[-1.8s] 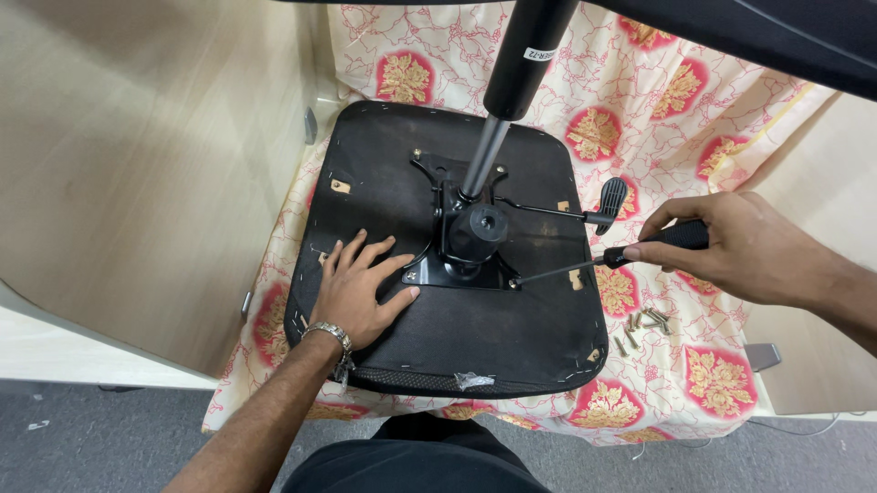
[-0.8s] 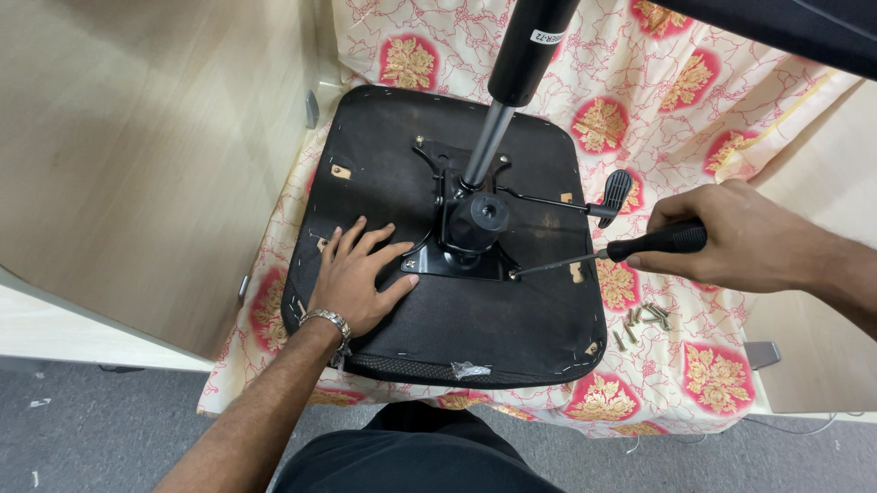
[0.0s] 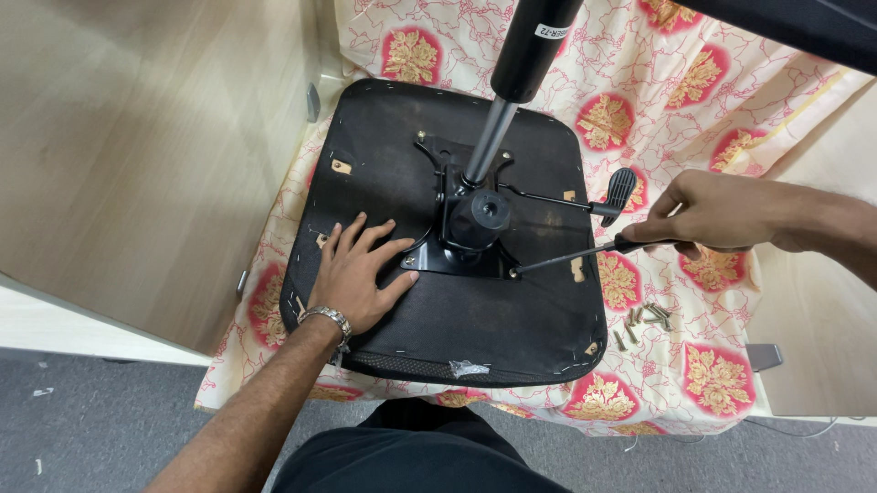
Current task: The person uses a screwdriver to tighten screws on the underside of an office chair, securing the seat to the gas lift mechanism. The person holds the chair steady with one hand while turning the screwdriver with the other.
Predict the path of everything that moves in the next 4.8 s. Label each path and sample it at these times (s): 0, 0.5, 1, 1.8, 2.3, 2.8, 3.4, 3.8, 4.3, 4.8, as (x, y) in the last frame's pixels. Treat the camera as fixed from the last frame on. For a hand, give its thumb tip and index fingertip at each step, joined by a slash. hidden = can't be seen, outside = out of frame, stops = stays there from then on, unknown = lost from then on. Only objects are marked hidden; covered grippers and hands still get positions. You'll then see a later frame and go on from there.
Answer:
black-handled screwdriver: (622, 244) (616, 228) (609, 215) (593, 90) (579, 92) (559, 78) (573, 82) (577, 87) (572, 87) (581, 88)
left hand: (415, 278)/(410, 245) (417, 277)/(411, 244) (413, 276)/(407, 244) (420, 242)/(410, 229) (471, 172)/(459, 143) (504, 143)/(498, 127) (501, 142)/(497, 124) stops
right hand: (628, 239)/(669, 254) (649, 206)/(664, 206) (644, 193)/(644, 183) (610, 49)/(638, 56) (597, 60)/(615, 44) (586, 44)/(588, 21) outside/(618, 28) (611, 4)/(621, 18) (605, 56)/(590, 26) (592, 65)/(619, 60)

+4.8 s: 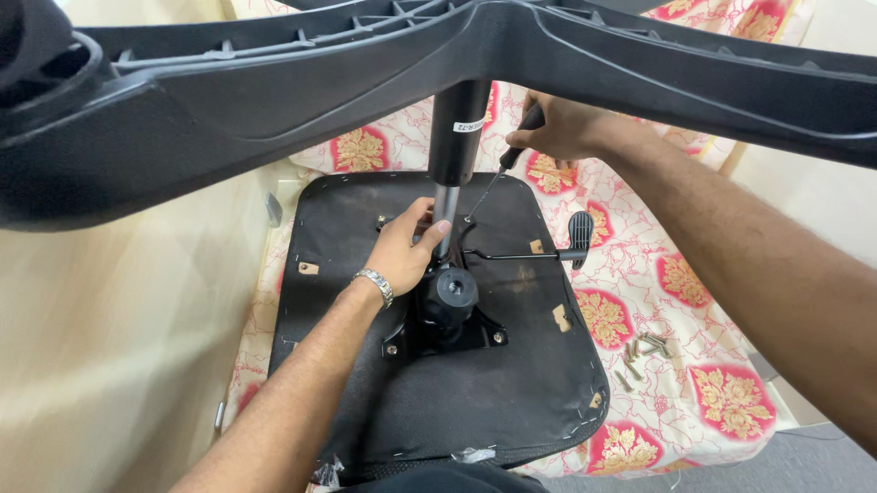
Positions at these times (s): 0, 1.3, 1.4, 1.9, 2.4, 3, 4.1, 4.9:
black-handled screwdriver: (508, 159) (622, 290) (611, 293) (588, 294) (603, 299) (597, 332) (595, 339) (617, 313)
black office chair: (441, 271) (422, 280) (425, 279) (427, 276) (439, 268) (442, 278) (445, 274) (430, 277)
left hand: (445, 225)/(441, 208) (320, 366)/(259, 366) (327, 357)/(283, 363) (342, 338)/(268, 319) (345, 329)/(285, 340) (340, 300)/(295, 298) (343, 301)/(282, 293) (359, 351)/(310, 317)
right hand: (511, 139)/(536, 128) (582, 306)/(587, 314) (574, 308)/(577, 314) (550, 316)/(563, 319) (560, 325)/(589, 319) (550, 362)/(582, 355) (552, 361)/(563, 369) (575, 316)/(610, 342)

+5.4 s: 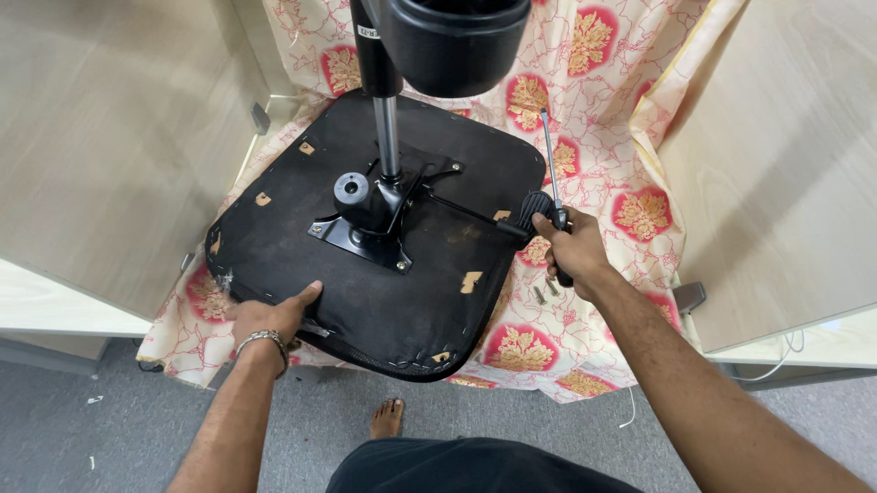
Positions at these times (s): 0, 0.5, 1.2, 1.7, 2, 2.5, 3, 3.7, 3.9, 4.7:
black-handled screwdriver: (559, 216) (558, 197) (551, 189) (561, 188) (565, 191) (575, 219) (558, 277) (547, 292) (550, 280) (553, 286)
left hand: (318, 289)/(224, 322) (315, 299)/(293, 339) (305, 294)/(264, 343) (284, 272)/(244, 307) (282, 269)/(233, 283) (264, 254)/(224, 259) (259, 211)/(239, 215) (255, 205)/(233, 206) (255, 212)/(236, 210) (263, 197)/(245, 195)
right hand: (535, 216)/(539, 226) (541, 188)/(544, 215) (516, 198)/(524, 208) (521, 188)/(519, 195) (527, 194)/(526, 196) (529, 215)/(538, 217) (514, 258)/(534, 271) (503, 269)/(515, 280) (505, 260)/(518, 268) (507, 261)/(520, 274)

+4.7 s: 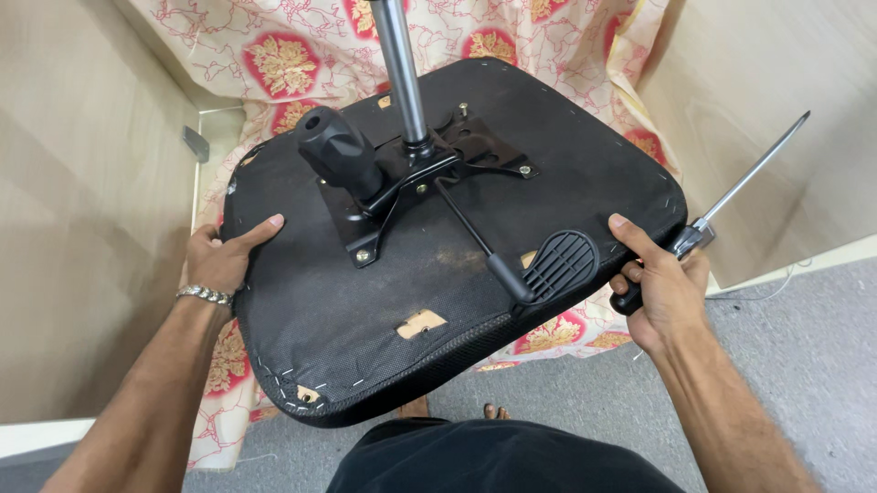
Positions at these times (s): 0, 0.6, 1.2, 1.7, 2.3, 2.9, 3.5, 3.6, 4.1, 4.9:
black-handled screwdriver: (692, 237) (677, 274) (661, 268) (646, 278) (641, 249) (657, 71) (621, 66) (618, 66) (605, 56) (559, 69)
black office chair: (418, 167) (421, 169) (412, 178) (410, 189) (397, 188) (427, 161) stops
left hand: (277, 221)/(248, 225) (271, 202)/(242, 203) (246, 212)/(196, 232) (319, 251)/(261, 226) (322, 249)/(271, 228) (394, 262)/(306, 231) (390, 265)/(301, 232) (389, 263)/(302, 231) (385, 254)/(292, 219) (334, 94)/(302, 81)
right hand: (616, 222)/(638, 233) (604, 257)/(623, 266) (603, 257)/(618, 273) (598, 280)/(603, 314) (617, 283)/(644, 291) (695, 58)/(670, 50) (644, 40)/(625, 40) (633, 36)/(620, 40) (612, 17)/(623, 31) (603, 70)/(571, 39)

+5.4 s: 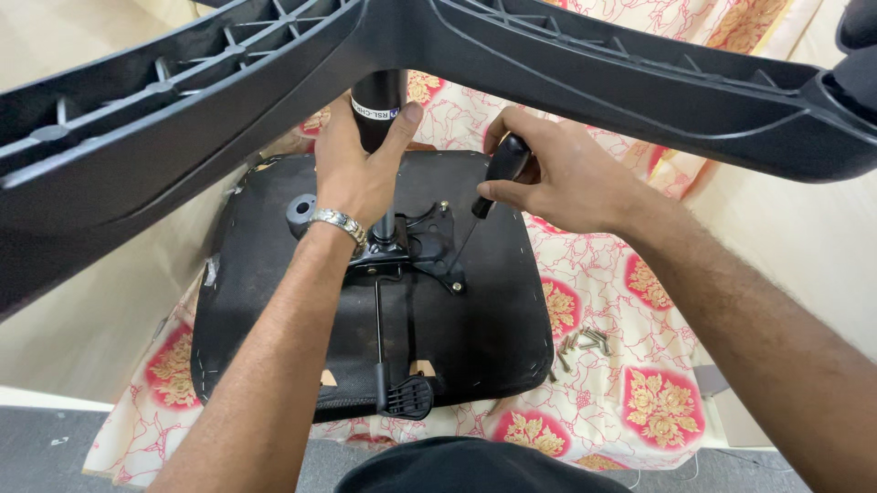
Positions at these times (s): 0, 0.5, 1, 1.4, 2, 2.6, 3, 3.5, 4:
black-handled screwdriver: (482, 205) (492, 208) (493, 206) (488, 218) (492, 205) (479, 202) (467, 204) (477, 217) (498, 232)
left hand: (418, 110)/(377, 93) (420, 111)/(386, 106) (416, 115)/(384, 118) (399, 189)/(353, 187) (480, 217)/(484, 209) (478, 218)/(474, 197) (494, 218)/(481, 181) (482, 234)/(471, 215) (444, 271)/(439, 254)
right hand: (483, 192)/(495, 155) (485, 193)/(500, 161) (470, 184)/(510, 156) (448, 184)/(522, 188) (489, 179)/(491, 165) (480, 179)/(478, 158) (445, 184)/(485, 175) (449, 192)/(491, 175) (501, 207)/(511, 189)

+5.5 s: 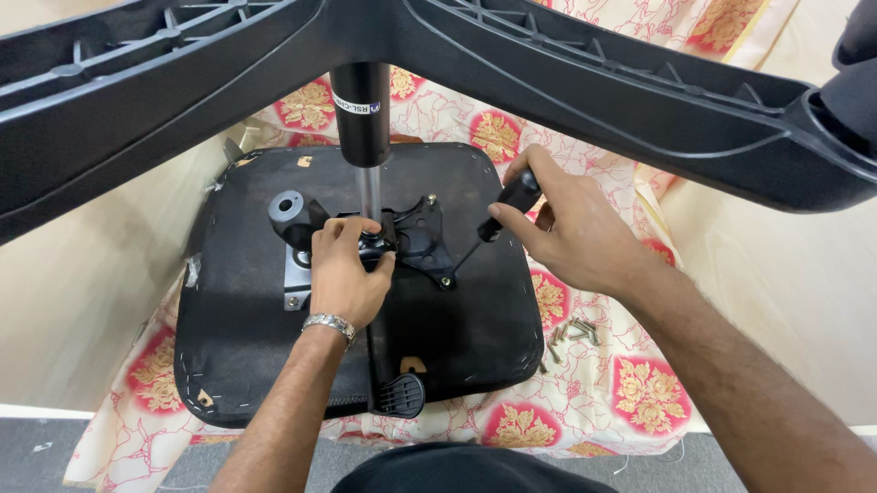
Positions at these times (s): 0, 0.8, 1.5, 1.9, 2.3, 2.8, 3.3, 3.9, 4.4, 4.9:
black-handled screwdriver: (491, 229) (474, 217) (489, 223) (473, 216) (468, 216) (460, 224) (474, 223) (479, 230) (476, 235) (483, 232)
left hand: (390, 257)/(377, 230) (388, 296)/(379, 243) (395, 291)/(383, 246) (482, 247)/(456, 221) (490, 232)/(472, 222) (376, 190)/(327, 162) (409, 127)/(391, 129) (401, 127)/(385, 111) (402, 132)/(390, 126) (402, 133)/(390, 128)
right hand: (499, 215)/(518, 188) (459, 191)/(498, 175) (487, 203)/(525, 205) (464, 192)/(506, 182) (470, 212)/(457, 178) (458, 220)/(457, 197) (463, 190)/(509, 190) (498, 228)/(487, 212) (504, 232)/(484, 219) (516, 226)/(491, 224)

